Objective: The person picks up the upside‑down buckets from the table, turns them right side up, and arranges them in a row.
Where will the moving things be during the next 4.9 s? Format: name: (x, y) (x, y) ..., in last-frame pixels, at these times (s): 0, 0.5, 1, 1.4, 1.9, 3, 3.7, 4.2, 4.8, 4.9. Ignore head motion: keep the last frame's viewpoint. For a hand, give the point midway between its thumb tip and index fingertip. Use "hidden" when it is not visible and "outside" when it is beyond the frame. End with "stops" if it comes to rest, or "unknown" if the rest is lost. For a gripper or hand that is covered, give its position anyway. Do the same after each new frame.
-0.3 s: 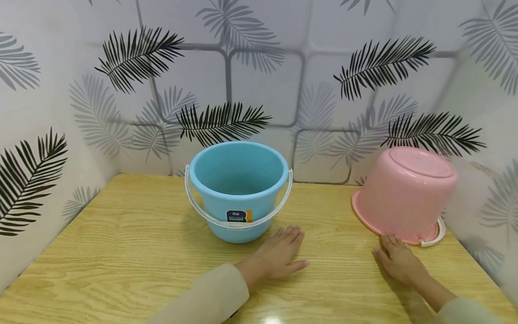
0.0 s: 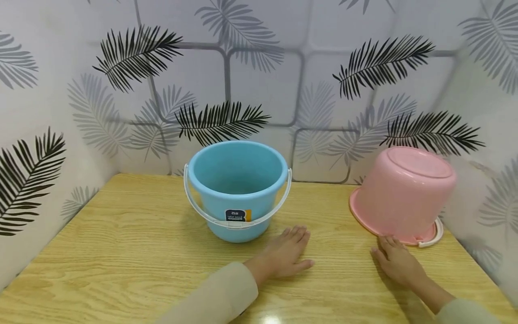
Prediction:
pink plastic bucket: (403, 197) (401, 199) (399, 200) (398, 201) (393, 202) (379, 206) (372, 208) (365, 207) (358, 205) (357, 204)
left hand: (310, 240) (324, 242) unknown
right hand: (366, 236) (365, 239) (364, 240) (362, 242) (359, 245) (349, 255) (343, 256) (348, 257) (361, 256) (361, 255)

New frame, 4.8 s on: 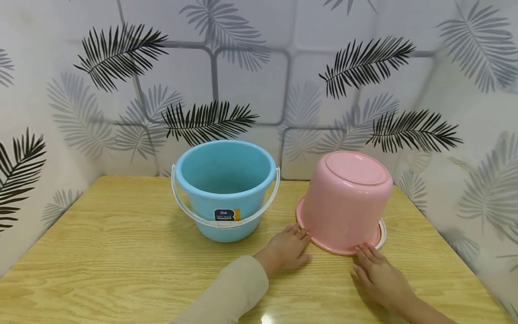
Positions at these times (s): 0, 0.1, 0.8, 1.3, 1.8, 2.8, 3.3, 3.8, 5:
pink plastic bucket: (345, 202) (344, 201) (342, 202) (341, 203) (337, 203) (334, 205) (335, 205) (335, 206) (335, 210)
left hand: (308, 239) (309, 240) (312, 246) (320, 254) (324, 260) (307, 253) (299, 242) (303, 250) (292, 225)
right hand: (348, 251) (348, 250) (351, 248) (355, 244) (354, 239) (352, 242) (352, 243) (354, 241) (360, 236)

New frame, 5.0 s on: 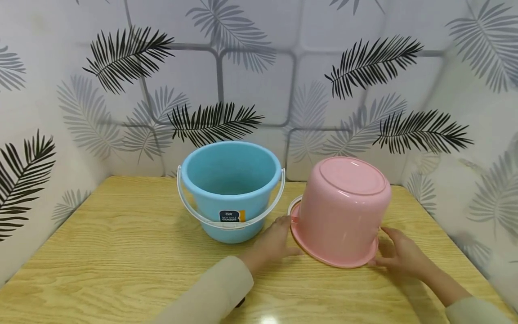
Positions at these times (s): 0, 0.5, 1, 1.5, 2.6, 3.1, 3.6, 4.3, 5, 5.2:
pink plastic bucket: (341, 212) (341, 212) (342, 212) (342, 214) (340, 213) (343, 206) (346, 191) (347, 187) (349, 188) (352, 188)
left hand: (297, 226) (300, 223) (304, 226) (304, 231) (302, 229) (303, 221) (305, 215) (300, 206) (298, 192) (297, 189)
right hand: (367, 238) (362, 236) (361, 235) (361, 237) (368, 239) (374, 234) (379, 221) (387, 210) (391, 201) (395, 198)

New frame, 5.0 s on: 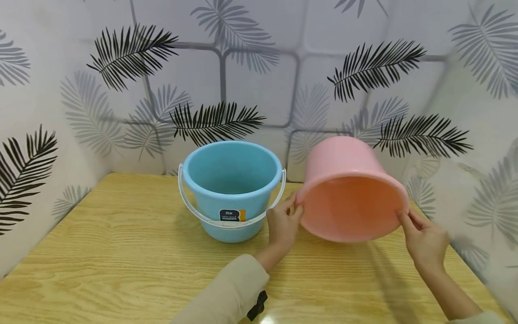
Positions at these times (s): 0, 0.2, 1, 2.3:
pink plastic bucket: (350, 190) (352, 190) (362, 185) (353, 202)
left hand: (299, 193) (297, 190) (304, 176) (311, 184)
right hand: (391, 204) (395, 201) (406, 189) (393, 193)

